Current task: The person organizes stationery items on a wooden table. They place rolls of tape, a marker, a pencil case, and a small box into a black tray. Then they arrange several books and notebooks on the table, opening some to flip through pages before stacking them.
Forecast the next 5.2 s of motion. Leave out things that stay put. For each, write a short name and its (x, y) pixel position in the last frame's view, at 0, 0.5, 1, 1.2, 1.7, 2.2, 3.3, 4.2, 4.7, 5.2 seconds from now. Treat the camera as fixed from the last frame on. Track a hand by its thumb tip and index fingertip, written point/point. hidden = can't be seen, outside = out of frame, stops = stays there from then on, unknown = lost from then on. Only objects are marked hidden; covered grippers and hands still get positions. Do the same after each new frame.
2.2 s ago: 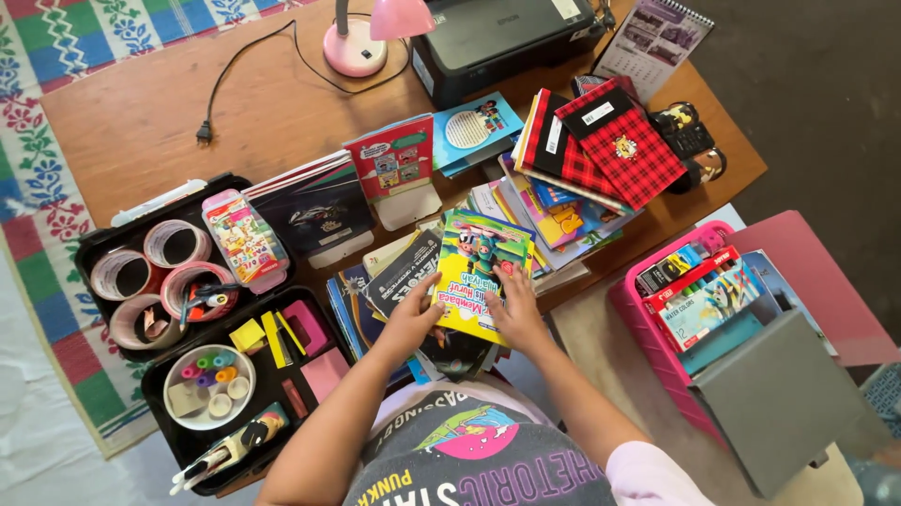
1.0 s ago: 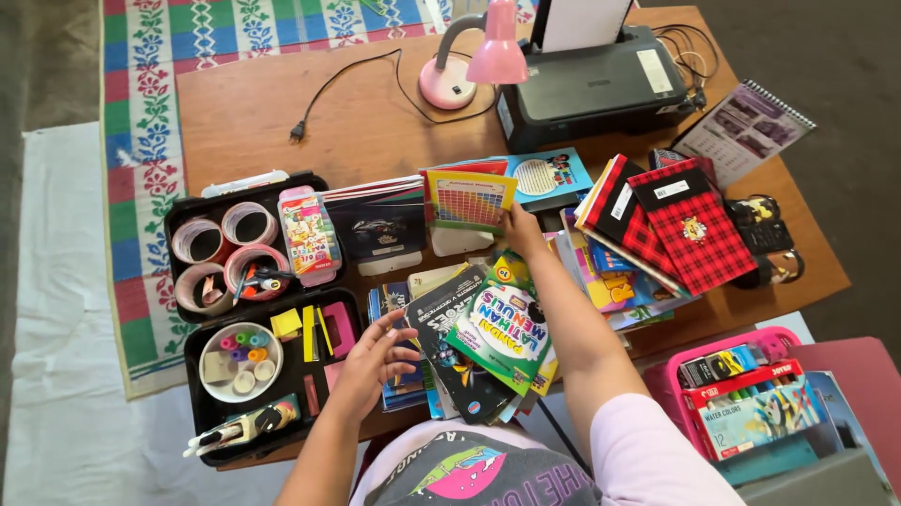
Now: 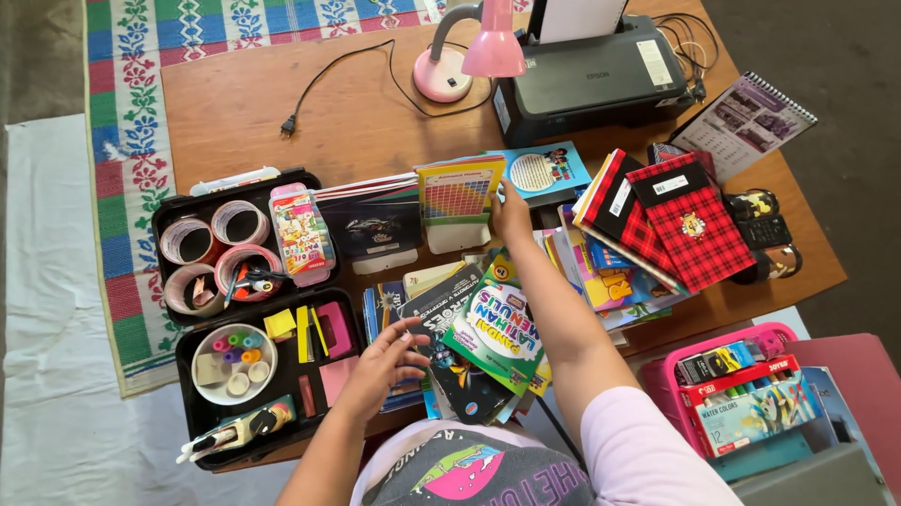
green Latihan Menulis workbook: (500, 332) (499, 323) (512, 327) (513, 329) (489, 312) (480, 205) (457, 189) (459, 198) stops
yellow Huruf Kecil workbook: hidden hidden hidden (519, 347) (519, 347) (519, 347) (519, 347) (526, 350) (483, 381) (487, 300)
left hand: (410, 336)/(420, 322) (445, 342)/(445, 312) (482, 344)/(474, 316) (479, 339)/(475, 313) (441, 312)/(448, 292) (440, 335)/(444, 315) (449, 344)/(448, 322) (468, 368)/(469, 331) (425, 371)/(428, 344) (406, 364)/(420, 343)
right hand: (493, 194)/(497, 178) (522, 279)/(522, 259) (518, 332)/(526, 308) (516, 342)/(518, 319) (517, 330)/(510, 311) (510, 209)/(518, 203) (496, 190)/(502, 175) (519, 368)/(540, 341) (530, 408)/(512, 384) (536, 304)/(531, 300)

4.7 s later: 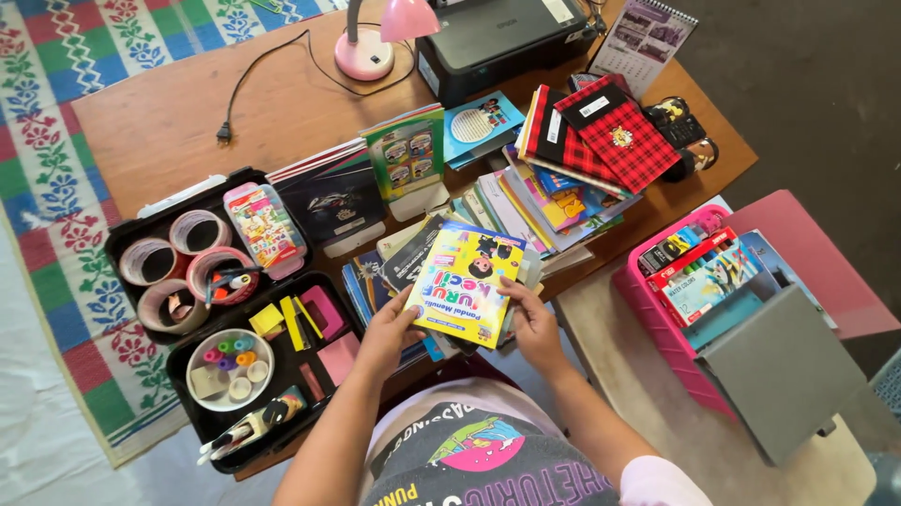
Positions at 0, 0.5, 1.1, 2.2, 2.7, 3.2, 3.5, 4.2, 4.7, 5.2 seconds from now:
yellow Huruf Kecil workbook: (467, 284) (452, 215) (414, 142) (409, 145) stops
left hand: (416, 310)/(412, 290) (396, 305)/(405, 288) (432, 299)/(437, 287) (430, 296)/(431, 285) stops
right hand: (517, 311)/(495, 294) (499, 220)/(493, 217) (447, 139)/(453, 149) (435, 134)/(444, 138) (433, 140)/(435, 130) (430, 136)/(433, 129) (433, 136)/(441, 129) (461, 141)/(480, 146) (472, 129)/(480, 136) (480, 120)/(483, 123)

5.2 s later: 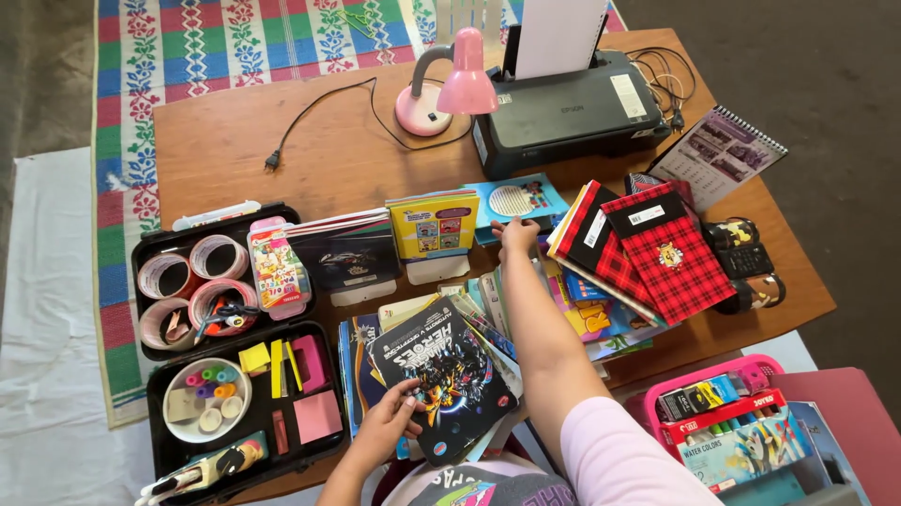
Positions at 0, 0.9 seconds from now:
light blue book with white circle: (518, 200) (552, 181)
right hand: (519, 216)/(522, 217) (560, 229)/(564, 228)

